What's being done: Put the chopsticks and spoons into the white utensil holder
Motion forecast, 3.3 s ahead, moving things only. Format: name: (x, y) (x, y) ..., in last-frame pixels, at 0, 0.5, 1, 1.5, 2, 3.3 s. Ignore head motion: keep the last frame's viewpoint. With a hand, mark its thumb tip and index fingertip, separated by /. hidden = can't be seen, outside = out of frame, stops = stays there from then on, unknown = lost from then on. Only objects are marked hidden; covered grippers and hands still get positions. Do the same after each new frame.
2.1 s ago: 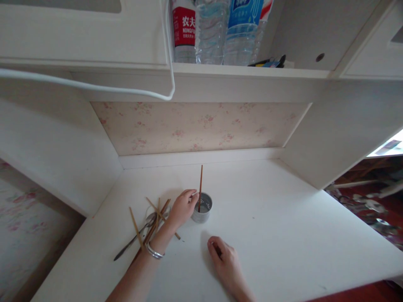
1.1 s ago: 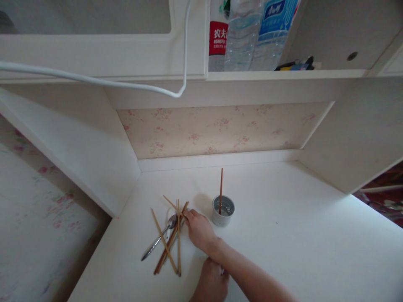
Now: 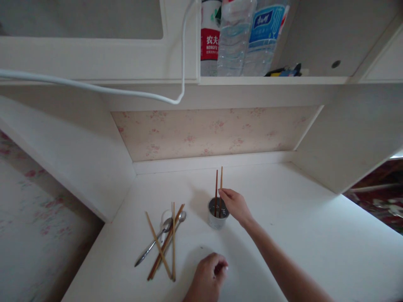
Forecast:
dark brown chopstick: (216, 193) (216, 193) (216, 193) (227, 198) (233, 201) (233, 201)
light wooden chopstick: (221, 190) (218, 190) (220, 193) (230, 198) (235, 201) (235, 201)
light wooden chopstick: (174, 240) (174, 240) (174, 240) (174, 240) (174, 240) (192, 189)
left hand: (224, 269)/(228, 269) (224, 272)/(229, 271) (225, 272)/(230, 272) (225, 269)/(228, 270) (171, 243)/(170, 243) (195, 195)/(196, 197)
right hand: (221, 190)/(217, 194) (216, 193)/(215, 202) (220, 198)/(214, 197) (226, 204)/(223, 199) (228, 211)/(228, 203) unknown

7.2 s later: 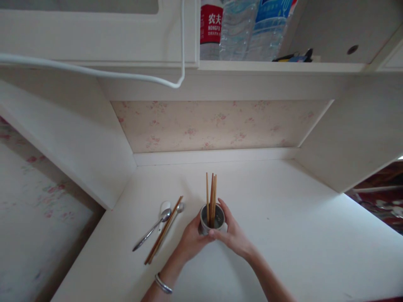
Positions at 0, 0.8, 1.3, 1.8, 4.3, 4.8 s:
reddish wooden chopstick: (164, 230) (172, 218) (178, 202) (205, 188) hidden hidden
tan wooden chopstick: (166, 232) (166, 232) (166, 232) hidden hidden (169, 219)
left hand: (219, 235)/(215, 210) (168, 226)/(167, 229) (179, 206)/(178, 208) (205, 191)/(205, 193) unknown

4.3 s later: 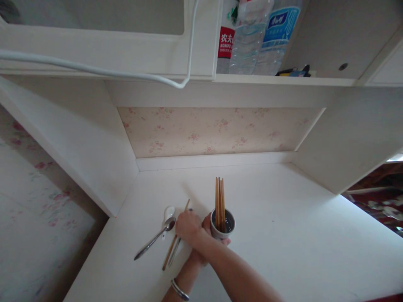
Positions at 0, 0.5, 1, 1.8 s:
tan wooden chopstick: hidden (180, 224) (237, 189) hidden

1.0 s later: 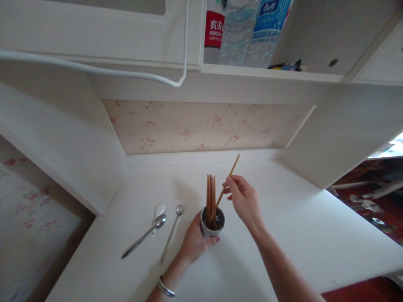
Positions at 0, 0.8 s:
right hand: (229, 179)/(225, 182) (215, 216)/(216, 199)

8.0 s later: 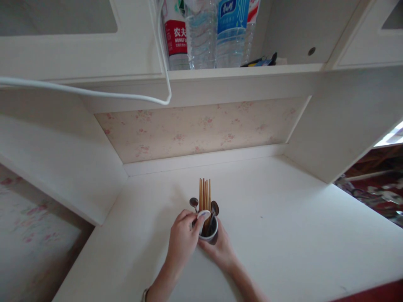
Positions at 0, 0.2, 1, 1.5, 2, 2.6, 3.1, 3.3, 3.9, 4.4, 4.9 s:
white utensil holder: (208, 229) (208, 230) (237, 200) (263, 189) (261, 188) stops
white ceramic spoon: (204, 216) (205, 225) (263, 180) stops
left hand: (203, 216)/(203, 221) (202, 220)/(202, 217) (189, 237)/(191, 241) (190, 239)/(192, 243) (190, 237)/(192, 242) (194, 222)/(195, 226) (197, 221)/(200, 226) stops
right hand: (200, 240)/(206, 216) (199, 240)/(205, 218) (231, 206)/(239, 192) (258, 187)/(265, 182) (258, 190)/(264, 183) (231, 214)/(234, 219) (197, 232)/(194, 234) stops

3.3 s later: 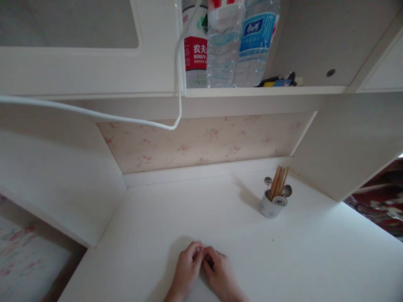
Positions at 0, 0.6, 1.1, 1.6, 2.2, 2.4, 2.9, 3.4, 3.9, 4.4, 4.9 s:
right hand: (204, 259)/(200, 260) (205, 261)/(200, 261) (204, 260)/(200, 262) (204, 261)/(200, 262) (204, 261)/(200, 261) (204, 261)/(200, 263) (203, 261)/(201, 262) (204, 261)/(202, 261) (204, 263)/(201, 263) (211, 250)/(210, 254) (268, 214)/(290, 208)

